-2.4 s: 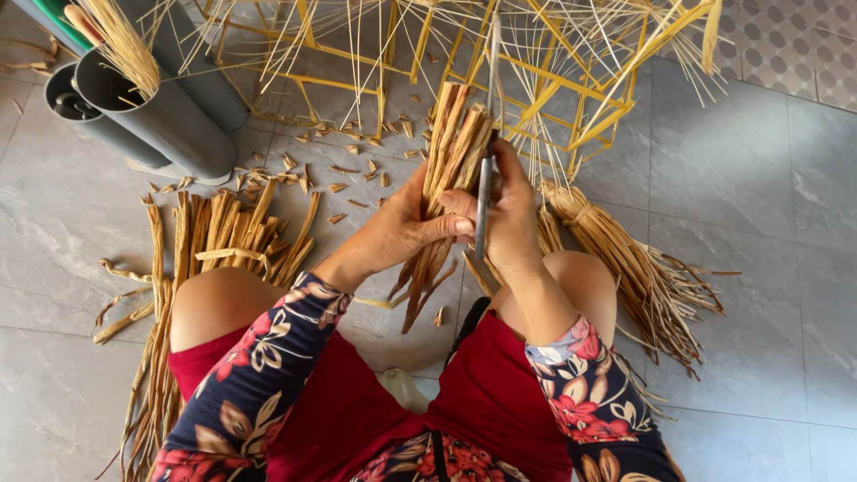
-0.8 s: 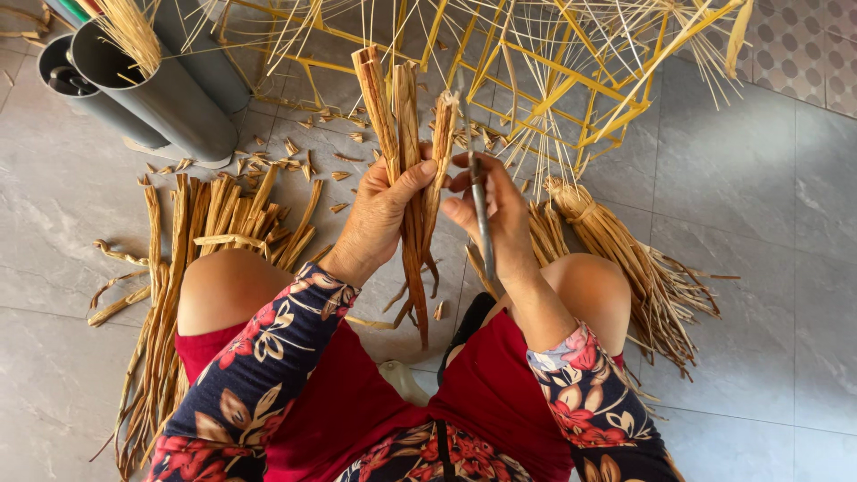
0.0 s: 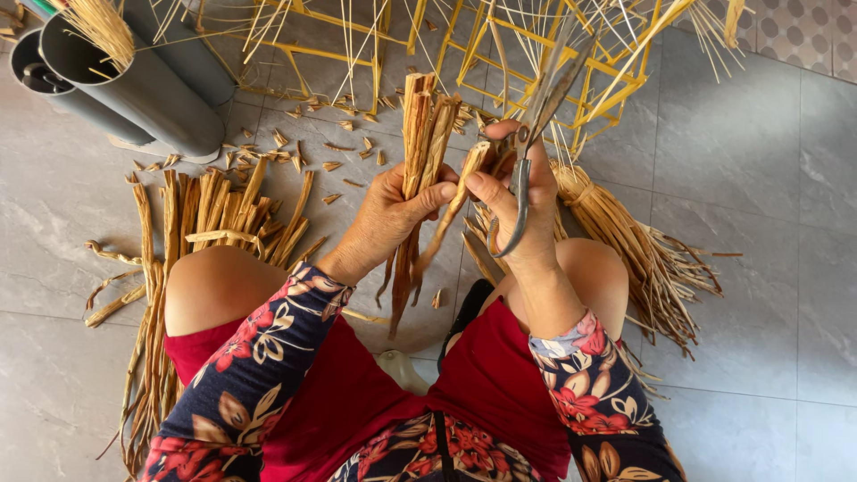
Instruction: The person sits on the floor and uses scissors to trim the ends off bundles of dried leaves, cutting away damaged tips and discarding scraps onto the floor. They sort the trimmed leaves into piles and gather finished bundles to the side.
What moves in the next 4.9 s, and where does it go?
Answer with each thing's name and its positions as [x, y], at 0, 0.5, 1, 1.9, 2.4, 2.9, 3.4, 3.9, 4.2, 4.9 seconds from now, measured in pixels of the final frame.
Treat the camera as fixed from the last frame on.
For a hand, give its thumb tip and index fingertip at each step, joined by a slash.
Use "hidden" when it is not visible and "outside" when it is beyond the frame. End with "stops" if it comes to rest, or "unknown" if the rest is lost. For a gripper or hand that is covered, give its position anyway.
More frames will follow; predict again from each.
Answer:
metal scissors: [525, 141] [461, 163] [446, 173] [510, 140] [517, 140] [509, 135] [441, 172] [441, 174] [464, 151] [488, 148]
bunch of dried leaves: [422, 194] [396, 185] [395, 186] [404, 184] [429, 202] [409, 196] [389, 183] [395, 185] [393, 187] [421, 207]
left hand: [449, 191]/[455, 182] [420, 159]/[420, 148] [421, 159]/[417, 149] [425, 172]/[434, 160] [454, 204]/[454, 157] [439, 194]/[444, 186] [420, 171]/[415, 170] [425, 176]/[425, 171] [420, 174]/[426, 161] [450, 201]/[452, 163]
right hand: [473, 174]/[497, 131] [428, 197]/[456, 143] [411, 198]/[437, 166] [454, 169]/[478, 138] [462, 167]/[488, 135] [461, 173]/[475, 135] [407, 207]/[439, 155] [409, 202]/[431, 169] [421, 193]/[438, 162] [439, 184]/[464, 146]

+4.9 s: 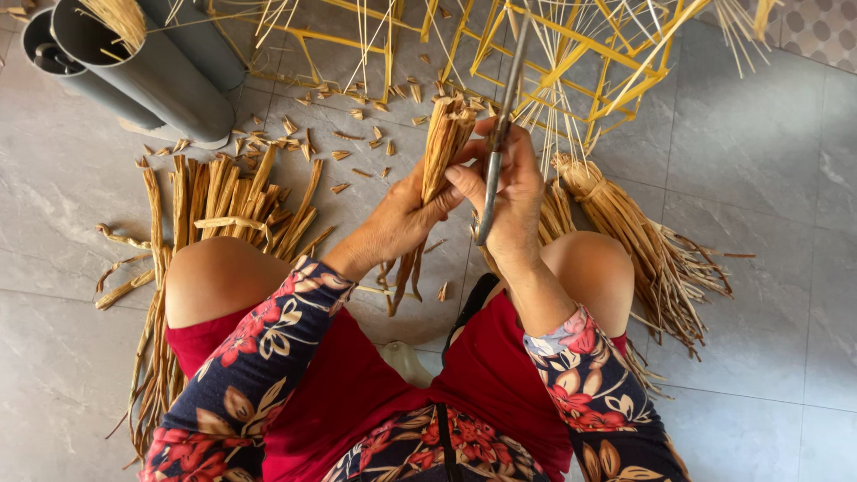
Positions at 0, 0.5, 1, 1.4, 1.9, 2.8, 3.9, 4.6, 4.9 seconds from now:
metal scissors: [501, 134] [521, 126] [458, 148] [443, 157] [447, 161] [534, 119] [481, 144] [452, 160] [456, 156]
bunch of dried leaves: [430, 194] [416, 185] [386, 162] [387, 163] [389, 168] [437, 192] [405, 173] [402, 167] [400, 166]
left hand: [460, 189]/[463, 150] [441, 174]/[457, 175] [412, 144]/[416, 154] [418, 143]/[417, 157] [417, 144]/[416, 159] [469, 206]/[456, 157] [430, 154]/[438, 160] [424, 150]/[431, 152] [421, 148]/[429, 150]
right hand: [450, 170]/[477, 132] [479, 165]/[490, 125] [426, 190]/[452, 140] [412, 191]/[437, 150] [416, 191]/[432, 169] [476, 155]/[499, 118] [443, 180]/[472, 131] [419, 191]/[444, 155] [422, 187]/[441, 161]

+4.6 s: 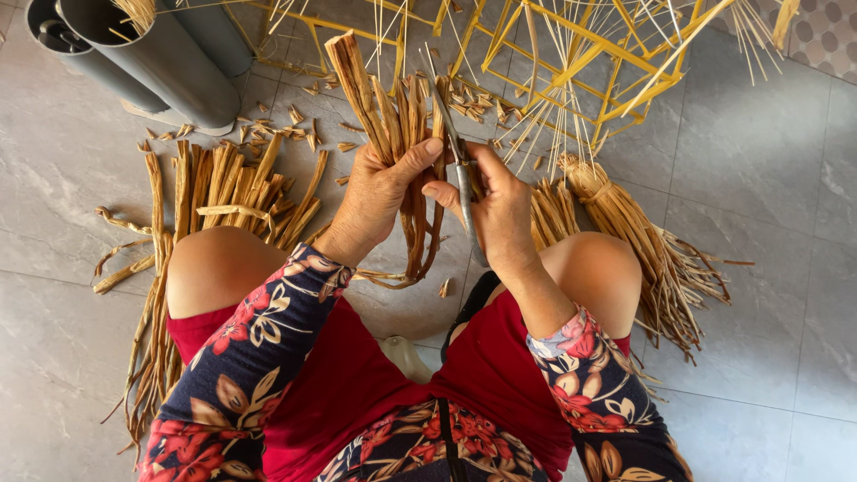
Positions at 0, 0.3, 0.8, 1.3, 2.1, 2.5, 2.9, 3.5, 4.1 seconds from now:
metal scissors: [458, 155] [460, 151] [463, 149] [459, 152] [501, 142] [527, 119] [494, 139] [435, 152] [430, 161]
bunch of dried leaves: [407, 161] [405, 160] [406, 160] [404, 163] [432, 188] [418, 188] [410, 186] [389, 167] [389, 167]
left hand: [430, 144]/[437, 146] [427, 142]/[435, 145] [424, 141]/[430, 154] [426, 149]/[435, 159] [451, 188]/[443, 167] [437, 160]/[441, 147] [436, 166]/[445, 158] [411, 138]/[408, 133] [408, 138]/[407, 133]
right hand: [423, 186]/[450, 150] [427, 181]/[447, 156] [431, 180]/[449, 156] [427, 179]/[447, 155] [452, 167]/[477, 136] [492, 164]/[491, 126] [456, 174]/[469, 124] [413, 201]/[443, 148] [406, 195]/[433, 161]

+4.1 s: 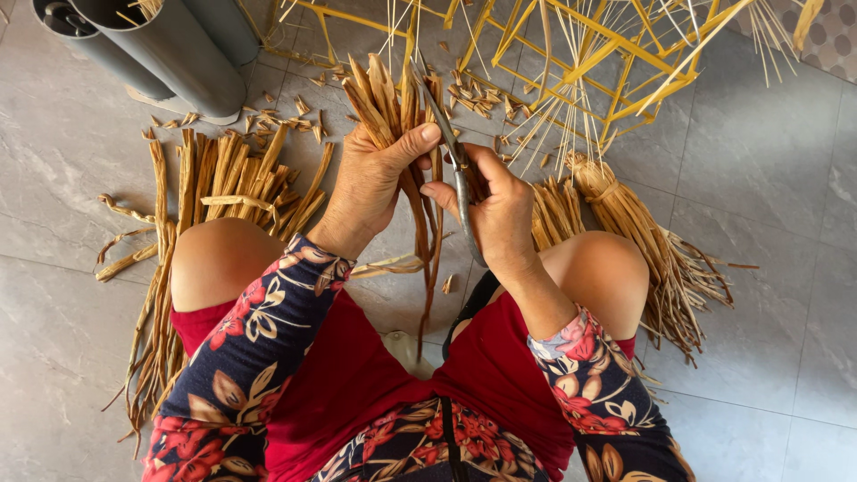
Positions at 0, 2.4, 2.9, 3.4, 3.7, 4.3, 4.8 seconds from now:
metal scissors: [455, 155] [453, 262] [453, 262] [453, 262] [453, 262] [453, 262] [463, 255]
bunch of dried leaves: [408, 161] [465, 155] [559, 114] [645, 200] [592, 246] hidden hidden
left hand: [429, 132]/[428, 126] [372, 129]/[380, 114] unknown
right hand: [424, 189]/[452, 156] [580, 244]/[586, 222] [534, 196]/[528, 149] [663, 275]/[660, 260] [615, 325]/[614, 325] [601, 321]/[620, 311] [470, 276]/[472, 242]

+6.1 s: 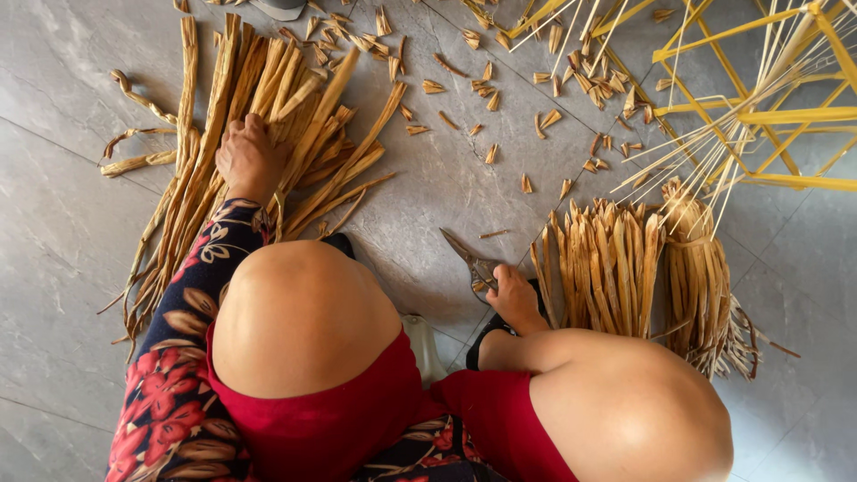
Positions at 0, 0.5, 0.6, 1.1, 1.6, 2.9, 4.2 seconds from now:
metal scissors: [475, 265] [544, 263] [607, 287] outside outside [651, 322] outside
bunch of dried leaves: [254, 141] [202, 103] [187, 98] [647, 361] [568, 296] [539, 233] [544, 300]
left hand: [295, 142]/[261, 124] [230, 86]/[231, 83] [209, 93]/[217, 81] [628, 398]/[632, 371] [598, 306]/[606, 287] [576, 232]/[584, 216] [594, 311]/[595, 296]
right hand: [484, 282]/[492, 263] [537, 276]/[545, 239] [584, 284]/[604, 239] outside [670, 329]/[756, 286] [568, 270]/[606, 231] [665, 299]/[749, 254]

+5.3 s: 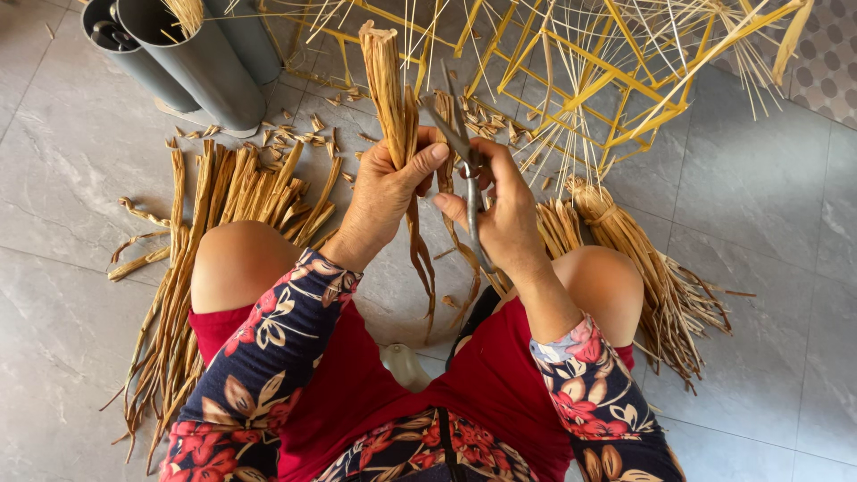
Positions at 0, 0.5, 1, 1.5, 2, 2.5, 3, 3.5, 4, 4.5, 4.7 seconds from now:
metal scissors: [469, 161] [458, 159] [462, 158] [530, 141] [544, 119] [553, 124] [520, 134] [495, 141] [456, 166] stops
bunch of dried leaves: [407, 167] [404, 166] [406, 169] [425, 189] [449, 201] [420, 189] [446, 200] [412, 189] stops
left hand: [439, 149]/[445, 143] [435, 146]/[437, 142] [437, 152]/[440, 149] [463, 176]/[447, 166] [444, 167]/[462, 189] [430, 150]/[431, 140] [467, 183]/[472, 169] [430, 145]/[433, 139] [429, 141]/[431, 144] [426, 142]/[429, 145] [430, 149]/[432, 150]
right hand: [435, 197]/[470, 144] [426, 194]/[457, 155] [434, 185]/[451, 161] [467, 162]/[498, 129] [498, 155]/[503, 126] [505, 161]/[513, 121] [468, 163]/[496, 121] [452, 183]/[474, 130] [420, 199]/[450, 153] [423, 198]/[445, 164] [422, 197]/[449, 167]

